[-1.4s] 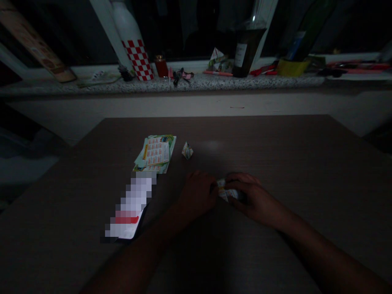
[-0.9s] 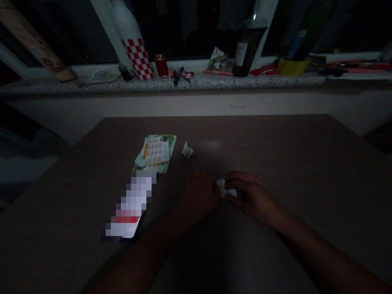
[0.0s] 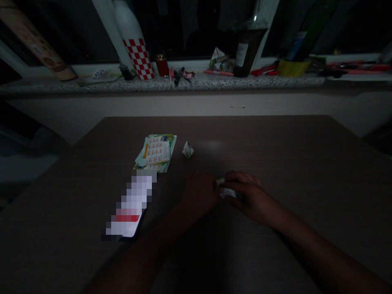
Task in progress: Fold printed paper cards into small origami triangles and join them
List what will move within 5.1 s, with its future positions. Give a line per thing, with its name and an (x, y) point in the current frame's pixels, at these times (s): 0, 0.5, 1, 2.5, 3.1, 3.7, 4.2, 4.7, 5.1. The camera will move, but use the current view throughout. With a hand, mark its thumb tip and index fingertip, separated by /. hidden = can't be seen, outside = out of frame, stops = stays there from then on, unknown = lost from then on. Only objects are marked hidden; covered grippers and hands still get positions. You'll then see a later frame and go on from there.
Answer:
partly folded printed paper card: (225, 189) (225, 189) (226, 189) (227, 191) (227, 191) (231, 195) (229, 191) (232, 183) (227, 192)
left hand: (219, 186)/(215, 187) (220, 188)/(215, 188) (220, 189)/(215, 188) (216, 197)/(221, 193) (222, 193)/(222, 194) (227, 196)/(226, 198) (220, 191)/(220, 193) (203, 181)/(203, 180) (228, 184)/(228, 186)
right hand: (228, 198)/(219, 186) (227, 197)/(219, 187) (226, 196)/(220, 188) (230, 201)/(221, 189) (237, 198)/(231, 195) (238, 200)/(229, 202) (241, 199)/(236, 200) (249, 186)/(245, 184) (235, 185)/(236, 187)

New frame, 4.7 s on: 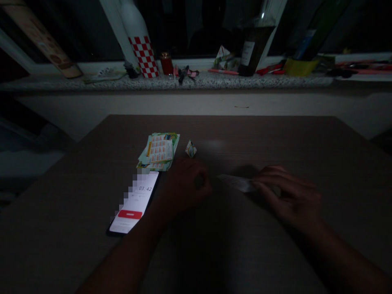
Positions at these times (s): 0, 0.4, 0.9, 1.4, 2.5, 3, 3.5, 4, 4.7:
partly folded printed paper card: (236, 183) (230, 192) (227, 197) (225, 197) (229, 190) stops
left hand: (207, 181)/(207, 180) (232, 185)/(232, 186) (227, 186)/(227, 186) (227, 192)/(225, 175) (220, 206)/(229, 204) (218, 200)/(223, 199) (220, 191)/(219, 192) stops
right hand: (254, 186)/(250, 185) (239, 185)/(240, 187) (241, 191)/(245, 195) (233, 192)/(232, 193) (235, 195)/(231, 188) (235, 198)/(225, 189) stops

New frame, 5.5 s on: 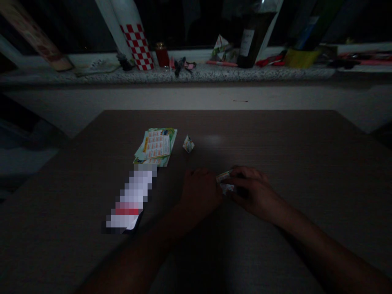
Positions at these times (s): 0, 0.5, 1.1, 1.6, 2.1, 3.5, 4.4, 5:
partly folded printed paper card: (225, 183) (225, 183) (222, 183) (222, 184) (226, 178) (231, 195) (238, 191) (231, 192)
left hand: (218, 184)/(214, 186) (224, 191)/(215, 186) (213, 187)/(209, 185) (207, 186)/(207, 183) (224, 188)/(224, 188) (227, 194)/(228, 195) (218, 188)/(217, 187) (223, 208)/(229, 189)
right hand: (231, 193)/(220, 182) (232, 193)/(221, 183) (231, 192)/(221, 182) (234, 197)/(221, 184) (231, 190)/(226, 189) (237, 194)/(230, 196) (237, 178)/(235, 181) (234, 185)/(229, 184)

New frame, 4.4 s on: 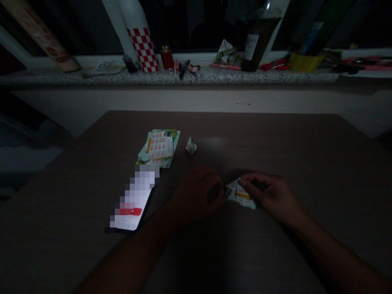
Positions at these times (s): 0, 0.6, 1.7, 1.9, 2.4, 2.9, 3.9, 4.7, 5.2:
partly folded printed paper card: (241, 194) (234, 194) (234, 189) (237, 189) (238, 190) (231, 179) (236, 190) (235, 193) (242, 175)
left hand: (221, 190)/(220, 189) (226, 210)/(232, 192) (231, 192)/(232, 192) (232, 197)/(236, 197) (229, 203)/(238, 199) (225, 190)/(229, 187) (232, 191)/(234, 188) (231, 194)/(227, 194) (206, 174)/(205, 175)
right hand: (241, 181)/(238, 184) (237, 188)/(232, 187) (239, 191)/(239, 194) (242, 190)/(244, 195) (247, 185)/(245, 187) (247, 182)/(247, 186) (241, 193)/(237, 190) (241, 197)/(234, 196) (256, 184)/(254, 185)

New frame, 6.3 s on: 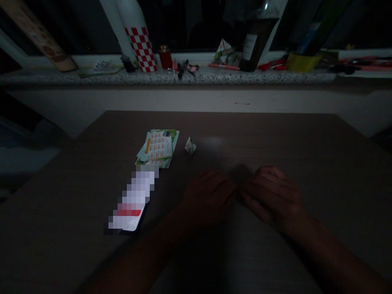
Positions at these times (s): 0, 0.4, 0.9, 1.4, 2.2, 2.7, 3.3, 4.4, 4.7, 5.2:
partly folded printed paper card: (237, 191) (236, 193) (240, 192) (232, 181) (234, 188) (235, 195) (239, 192) (229, 190) stops
left hand: (234, 192)/(232, 192) (235, 195)/(236, 194) (232, 198)/(241, 197) (224, 185)/(228, 182) (231, 188)/(234, 180) (227, 185)/(224, 187) (219, 185)/(219, 183) (223, 197)/(225, 197) (222, 193)/(222, 194) (223, 188)/(221, 189)
right hand: (244, 193)/(240, 193) (242, 194)/(239, 194) (243, 192)/(245, 198) (248, 182)/(248, 186) (238, 190)/(233, 188) (240, 195)/(234, 193) (241, 181)/(241, 186) (237, 202)/(228, 194) (237, 194)/(229, 193) (232, 191)/(230, 192)

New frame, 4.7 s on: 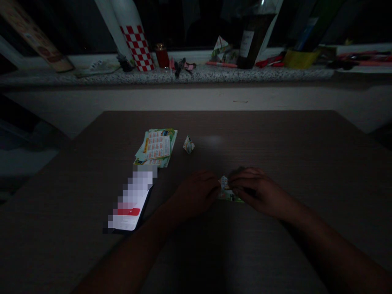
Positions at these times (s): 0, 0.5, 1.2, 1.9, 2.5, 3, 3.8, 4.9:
left hand: (220, 191)/(220, 192) (221, 186)/(219, 187) (221, 186)/(218, 187) (218, 182)/(214, 184) (219, 185)/(213, 183) (214, 187)/(208, 185) (204, 187)/(202, 184) (222, 188)/(220, 180)
right hand: (235, 192)/(228, 191) (230, 190)/(229, 190) (230, 190)/(228, 189) (226, 189)/(224, 186) (222, 187)/(221, 182) (228, 187)/(223, 180) (240, 187)/(226, 182) (227, 185)/(219, 171)

